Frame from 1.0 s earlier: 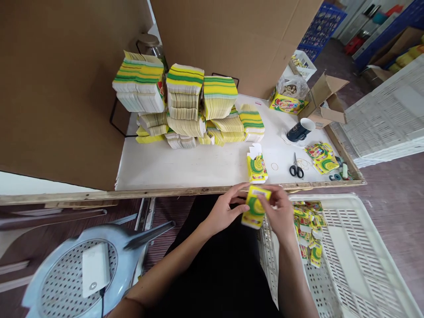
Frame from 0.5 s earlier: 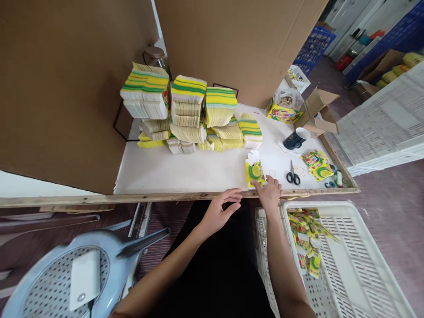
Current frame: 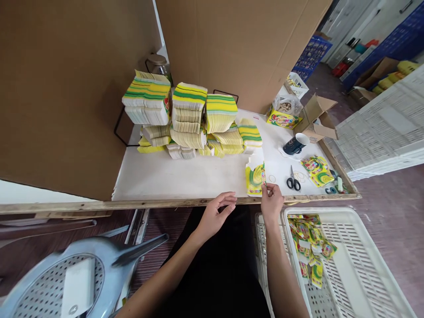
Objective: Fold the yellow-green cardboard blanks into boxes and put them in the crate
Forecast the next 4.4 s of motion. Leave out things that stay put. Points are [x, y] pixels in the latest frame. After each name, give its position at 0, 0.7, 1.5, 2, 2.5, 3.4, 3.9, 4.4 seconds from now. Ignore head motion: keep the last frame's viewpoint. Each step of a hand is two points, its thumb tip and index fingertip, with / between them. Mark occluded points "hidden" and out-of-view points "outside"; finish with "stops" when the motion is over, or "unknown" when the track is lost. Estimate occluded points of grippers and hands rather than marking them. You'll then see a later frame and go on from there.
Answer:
yellow-green carton: [255, 175] [228, 197] [238, 201] [243, 218] [239, 218] hidden hidden hidden
yellow-green carton: hidden [254, 177] [254, 177] [254, 177] [254, 177] [254, 177] [256, 176] [229, 198]
left hand: [235, 204]/[236, 193] [223, 197]/[235, 192] [235, 210]/[228, 185] [240, 222]/[235, 190] [238, 216]/[240, 196] [247, 220]/[241, 194] [236, 206]/[233, 192] [230, 206]/[238, 191]
right hand: [262, 184]/[264, 186] [237, 205]/[238, 202] [243, 207]/[248, 191] [253, 206]/[252, 198] [244, 208]/[245, 197] [268, 189]/[275, 185] [261, 186]/[264, 185] [237, 205]/[239, 199]

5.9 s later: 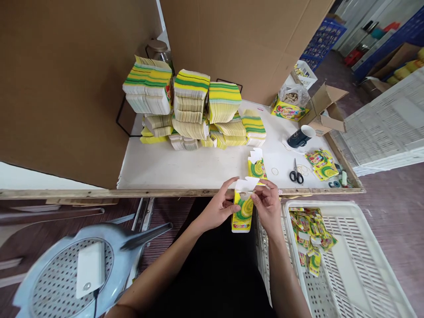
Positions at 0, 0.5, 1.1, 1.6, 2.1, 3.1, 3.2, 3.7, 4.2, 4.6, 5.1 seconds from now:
yellow-green carton: [244, 207] [242, 206] [263, 208] hidden hidden hidden hidden hidden hidden hidden hidden
yellow-green carton: [256, 165] [256, 165] [256, 165] [256, 165] [249, 178] [233, 188] [231, 188] [243, 194] [247, 208] [245, 211] [248, 213]
left hand: [243, 206]/[238, 182] [241, 201]/[243, 185] [252, 203]/[248, 185] [243, 200]/[241, 188] [237, 192]/[238, 180] [232, 195]/[240, 189] [232, 189]/[236, 189] [241, 201]/[233, 180] [246, 210]/[243, 186] [245, 206]/[245, 189] [250, 210]/[245, 190]

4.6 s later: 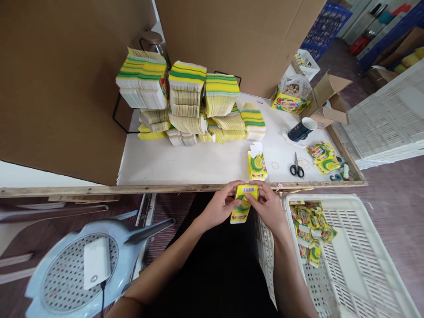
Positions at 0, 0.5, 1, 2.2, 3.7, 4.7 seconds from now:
yellow-green carton: [257, 163] [257, 163] [257, 163] [232, 184] [242, 202] [242, 205]
left hand: [244, 200]/[245, 183] [249, 204]/[244, 184] [247, 201]/[245, 186] [234, 188]/[243, 182] [242, 198]/[243, 183] [247, 202]/[244, 185]
right hand: [247, 194]/[248, 184] [257, 191]/[258, 187] [266, 172]/[277, 170] [244, 192]/[245, 190] [254, 193]/[248, 186] [249, 191]/[249, 185]

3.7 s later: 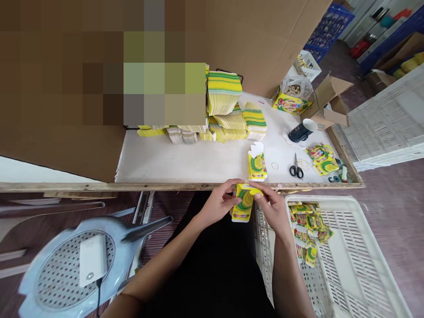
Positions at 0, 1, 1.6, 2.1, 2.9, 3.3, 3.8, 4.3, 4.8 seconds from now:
yellow-green carton: [257, 163] [257, 163] [257, 163] [257, 163] [237, 186] [235, 185] [243, 188] [247, 199] [244, 201]
left hand: [243, 198]/[244, 183] [247, 202]/[245, 184] [249, 201]/[248, 182] [243, 195]/[242, 181] [235, 189]/[244, 179] [234, 183]/[239, 178] [240, 192]/[233, 172] [247, 203]/[240, 175] [243, 197]/[245, 182]
right hand: [255, 193]/[249, 186] [249, 191]/[249, 184] [269, 175]/[278, 171] [257, 173]/[266, 171] [246, 194]/[247, 191] [241, 196]/[240, 193] [250, 191]/[255, 177] [257, 188]/[256, 179] [248, 193]/[250, 183]

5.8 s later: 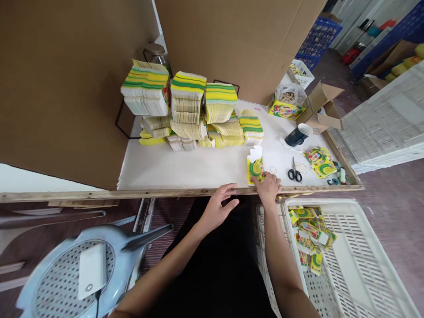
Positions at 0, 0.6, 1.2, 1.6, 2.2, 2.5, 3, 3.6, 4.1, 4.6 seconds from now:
yellow-green carton: [255, 167] [256, 164] [236, 180] [236, 184] [251, 201] [255, 200] [250, 198] hidden hidden hidden
yellow-green carton: hidden hidden [256, 167] [256, 167] [256, 167] [256, 167] [256, 167] [256, 167] [257, 165] [237, 185]
left hand: [240, 199]/[238, 185] [238, 193]/[235, 183] [228, 188]/[239, 185] [233, 186]/[233, 181] [244, 206]/[239, 189] [244, 204]/[240, 181] [242, 200]/[241, 185] [250, 203]/[247, 185] [241, 198]/[238, 187] [232, 186]/[242, 181]
right hand: [254, 176]/[264, 173] [261, 175]/[266, 176] [242, 194]/[242, 192] [240, 196]/[239, 199] [251, 190]/[248, 192] [257, 190]/[251, 185] [245, 196]/[248, 186] [286, 187]/[296, 184] [260, 176]/[265, 177] [247, 194]/[248, 190]

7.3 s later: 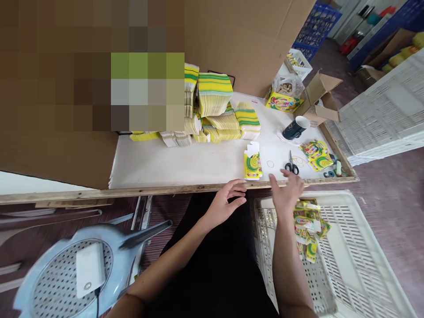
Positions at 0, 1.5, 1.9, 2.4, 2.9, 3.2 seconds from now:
yellow-green carton: [252, 163] [231, 181] [233, 181] [240, 201] stops
left hand: [246, 198]/[243, 181] [229, 182]/[236, 178] [232, 185]/[222, 171] [239, 202]/[237, 185] [239, 196]/[240, 180] [239, 196]/[239, 179]
right hand: [273, 174]/[282, 171] [237, 192]/[236, 190] [238, 191]/[239, 193] [249, 187]/[245, 188] [251, 189]/[245, 182] [241, 191]/[247, 181]

